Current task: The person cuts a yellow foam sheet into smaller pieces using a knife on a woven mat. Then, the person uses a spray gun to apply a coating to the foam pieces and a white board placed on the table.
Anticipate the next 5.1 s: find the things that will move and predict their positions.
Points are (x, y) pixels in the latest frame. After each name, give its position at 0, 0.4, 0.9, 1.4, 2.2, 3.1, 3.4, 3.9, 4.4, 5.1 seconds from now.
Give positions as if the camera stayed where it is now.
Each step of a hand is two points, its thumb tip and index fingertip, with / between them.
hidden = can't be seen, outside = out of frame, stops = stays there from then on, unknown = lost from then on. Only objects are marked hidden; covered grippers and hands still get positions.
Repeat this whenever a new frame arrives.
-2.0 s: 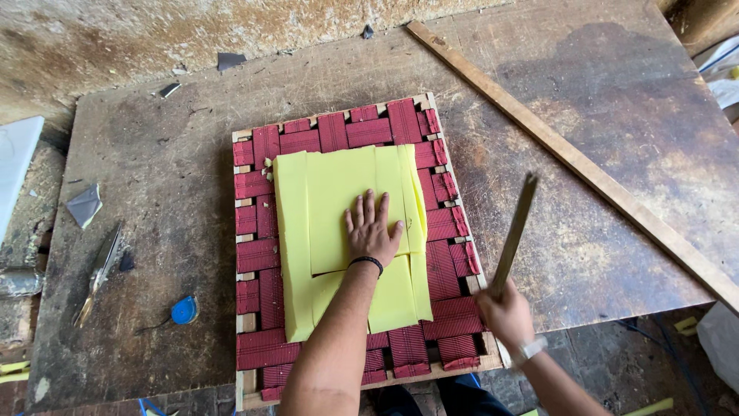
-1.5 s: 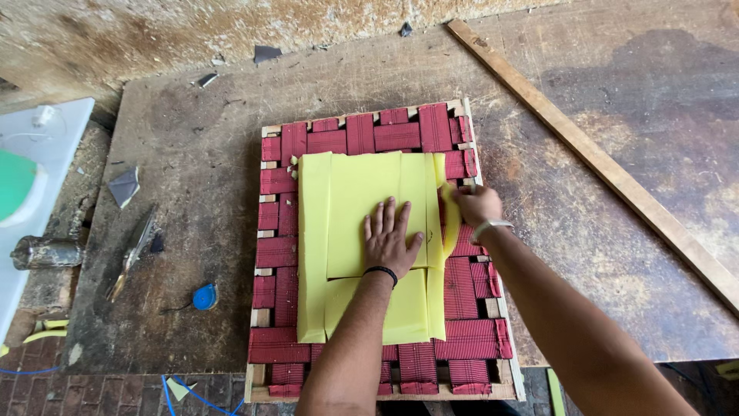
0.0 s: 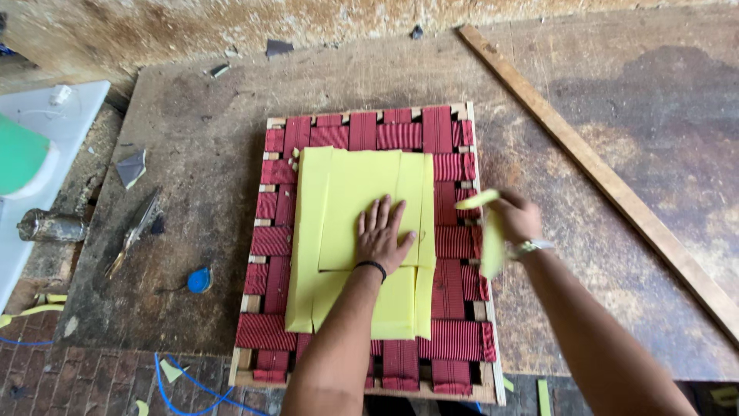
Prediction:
wooden seat frame with red webbing and yellow foam: (365, 243) (365, 243) (373, 240) (378, 284) (389, 261) (416, 245) (396, 233) (381, 218) (368, 208) (353, 237)
long flat metal knife: hidden (682, 302) (514, 262) (416, 164) (454, 169) (530, 241) (506, 229) (469, 210) (435, 193) (343, 300)
short thick yellow foam offcut: (476, 200) (623, 336) stops
tapered yellow foam strip: (492, 243) (633, 395) hidden hidden hidden hidden hidden hidden hidden hidden
left hand: (413, 232)/(401, 198) (421, 230)/(399, 195) (436, 282)/(416, 250) (424, 355)/(413, 318) (327, 373)/(287, 371) (404, 372)/(390, 326) (336, 334)/(352, 308) (470, 391)/(431, 330) (421, 384)/(423, 339) (297, 346)/(293, 337)
right hand: (495, 200)/(491, 192) (679, 365)/(711, 359) (529, 308)/(523, 301) (444, 209)/(441, 203) (491, 207)/(496, 207) (545, 289)/(541, 277) (504, 344)/(501, 319) (482, 206)/(475, 194) (483, 217)/(480, 201) (400, 314)/(398, 299)

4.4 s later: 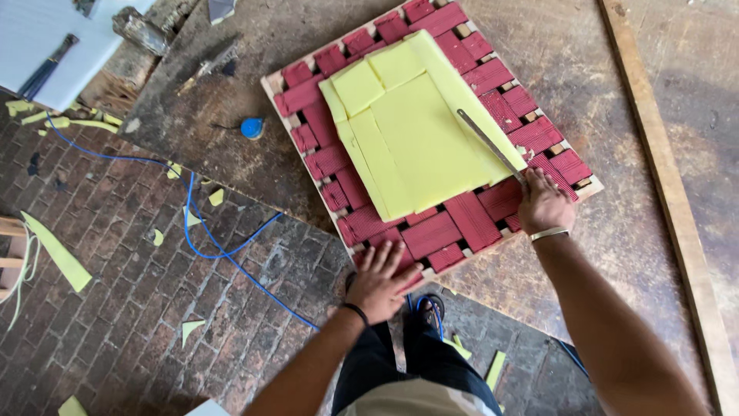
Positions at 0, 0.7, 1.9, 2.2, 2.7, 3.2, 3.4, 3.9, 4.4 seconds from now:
wooden seat frame with red webbing and yellow foam: (421, 133) (397, 153) (392, 158) stops
long flat metal knife: (491, 146) (366, 202) (356, 194) (411, 206) (431, 224) (451, 253) (481, 275) (457, 238) (590, 340)
narrow yellow foam strip: hidden hidden hidden (359, 210) (359, 210) (368, 226) (368, 230) (348, 221) (398, 273)
small flat yellow foam offcut: hidden hidden hidden (417, 228) (417, 228) (420, 256) (463, 301) (469, 310) (495, 336)
left hand: (402, 299)/(419, 264) (312, 227)/(312, 218) (311, 230)/(313, 226) (312, 228)/(313, 225) (314, 226)/(313, 222) (349, 220)/(345, 204) (340, 225)/(343, 221) (331, 227)/(324, 215) (345, 282)/(363, 245)
right hand: (526, 186)/(530, 170) (410, 233)/(414, 222) (398, 202)/(398, 193) (450, 207)/(451, 206) (465, 234)/(463, 229) (485, 263)/(483, 262) (533, 296)/(531, 292) (461, 294)/(486, 290) (523, 374)/(540, 376)

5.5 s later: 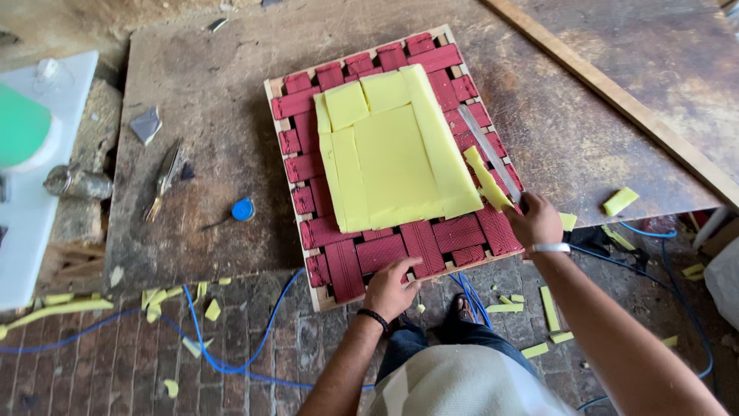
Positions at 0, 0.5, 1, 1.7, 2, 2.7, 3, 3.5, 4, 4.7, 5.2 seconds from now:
wooden seat frame with red webbing and yellow foam: (393, 156) (395, 163) (389, 170) (427, 175) (446, 146) (411, 153) (419, 157) (395, 163) (388, 170) (378, 171) (378, 171)
long flat metal knife: (490, 154) (413, 147) (402, 138) (455, 138) (460, 125) (471, 95) (506, 122) (480, 178) (465, 187) (450, 191) (419, 202)
narrow yellow foam strip: (487, 179) (487, 179) (487, 179) (487, 179) (487, 179) (487, 179) (487, 179) (487, 179) (259, 130) (267, 318) (318, 258)
left hand: (424, 287)/(419, 259) (420, 291)/(408, 247) (430, 295)/(407, 250) (385, 280)/(396, 258) (326, 170)/(320, 161) (426, 242)/(389, 238) (400, 232)/(368, 231) (309, 169)/(287, 158) (289, 171)/(287, 167) (287, 348)/(283, 336) (313, 293)/(309, 275)
right hand: (504, 209)/(520, 204) (457, 155)/(455, 138) (456, 140)/(452, 119) (507, 147)/(511, 141) (499, 205)/(490, 204) (512, 114)/(509, 105) (524, 133)/(524, 137) (479, 215)/(472, 221) (464, 223)/(458, 231) (445, 238)/(435, 244) (449, 253)/(444, 251)

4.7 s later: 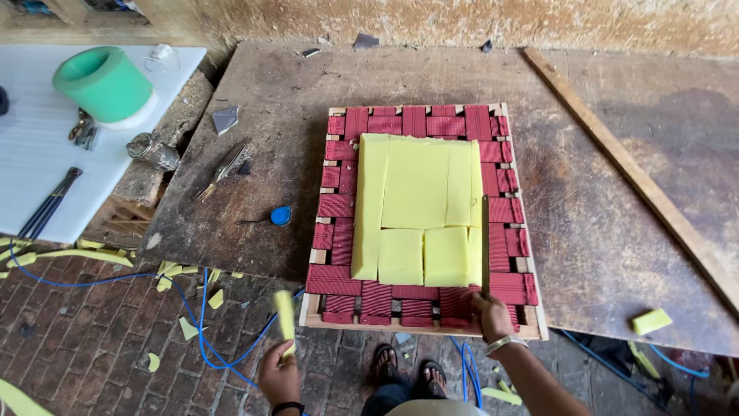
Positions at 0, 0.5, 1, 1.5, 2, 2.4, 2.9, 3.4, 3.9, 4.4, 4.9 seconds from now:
long flat metal knife: (485, 245) (456, 251) (454, 240) (462, 248) (357, 222) (286, 153) (268, 167) stops
metal spray gun with cup: (154, 151) (154, 151) (154, 151) (154, 151) (154, 151) (154, 151) (153, 140) (150, 139) (143, 140) (54, 91) (270, 174)
blue air hose: (222, 365) (222, 365) (222, 365) (222, 365) (222, 365) (222, 365) (222, 365) (222, 365) (222, 365) (74, 202) (251, 339)
narrow yellow foam strip: (284, 320) (366, 286) (430, 114) (394, 105) (245, 266) (229, 231) (249, 189) stops
left hand: (288, 356)/(288, 342) (332, 308)/(333, 289) (393, 131)/(413, 124) (380, 148)/(387, 133) (251, 290)/(260, 299) (252, 261)/(248, 254) (179, 157)/(136, 141) (176, 151)/(137, 130) (170, 158)/(134, 128) (97, 112)/(28, 53) (267, 214)/(216, 150)
right hand: (473, 290)/(461, 293) (475, 307)/(469, 303) (457, 284)/(458, 287) (459, 292)/(457, 293) (374, 265)/(374, 250) (285, 198)/(287, 194) (305, 262)/(313, 258) (289, 277)/(294, 276) (279, 276)/(284, 274) (206, 252)/(222, 225) (284, 226)/(301, 197)

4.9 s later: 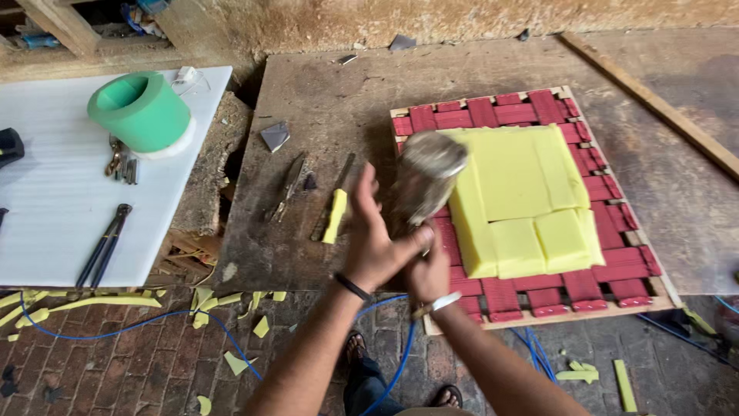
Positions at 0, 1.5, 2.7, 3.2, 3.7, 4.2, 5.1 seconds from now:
metal spray gun with cup: (425, 191) (512, 59) (645, 48) (682, 47) (730, 45) outside outside
blue air hose: (402, 364) (476, 247) (582, 254) (608, 250) (630, 246) (647, 268) (686, 322)
left hand: (425, 232)/(367, 171) (412, 299)/(411, 308) (505, 291)/(497, 292) (520, 284)/(511, 282) (535, 280)/(526, 277) (547, 290)/(537, 283) (580, 315)/(566, 300)
right hand: (411, 243)/(424, 211) (488, 104)/(492, 106) (602, 99)/(604, 101) (630, 101)/(634, 100) (670, 99)/(674, 92) (690, 124)/(695, 116) (735, 179)/(737, 166)

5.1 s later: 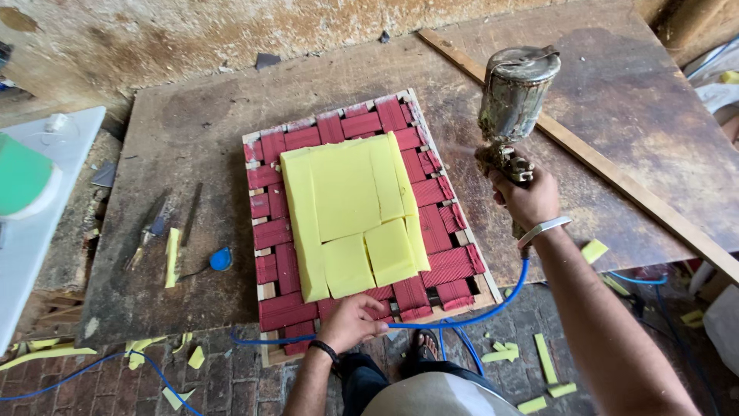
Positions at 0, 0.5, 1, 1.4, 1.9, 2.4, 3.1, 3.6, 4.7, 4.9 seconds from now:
metal spray gun with cup: (512, 121) (534, 169) (547, 235) (578, 286) (608, 340) (594, 346) (470, 354) (370, 365) (279, 275) (274, 244)
blue air hose: (468, 321) (474, 377) outside outside outside outside outside outside outside outside
left hand: (388, 327)/(384, 311) (382, 356)/(382, 337) (358, 410)/(360, 384) outside/(371, 414) outside outside outside outside outside outside/(227, 410)
right hand: (493, 177)/(500, 163) (512, 226)/(518, 218) (518, 295)/(528, 274) (541, 347)/(554, 325) (580, 413)/(590, 369) outside/(576, 378) outside/(458, 387) outside/(368, 405) (275, 346)/(286, 309) (275, 313)/(286, 277)

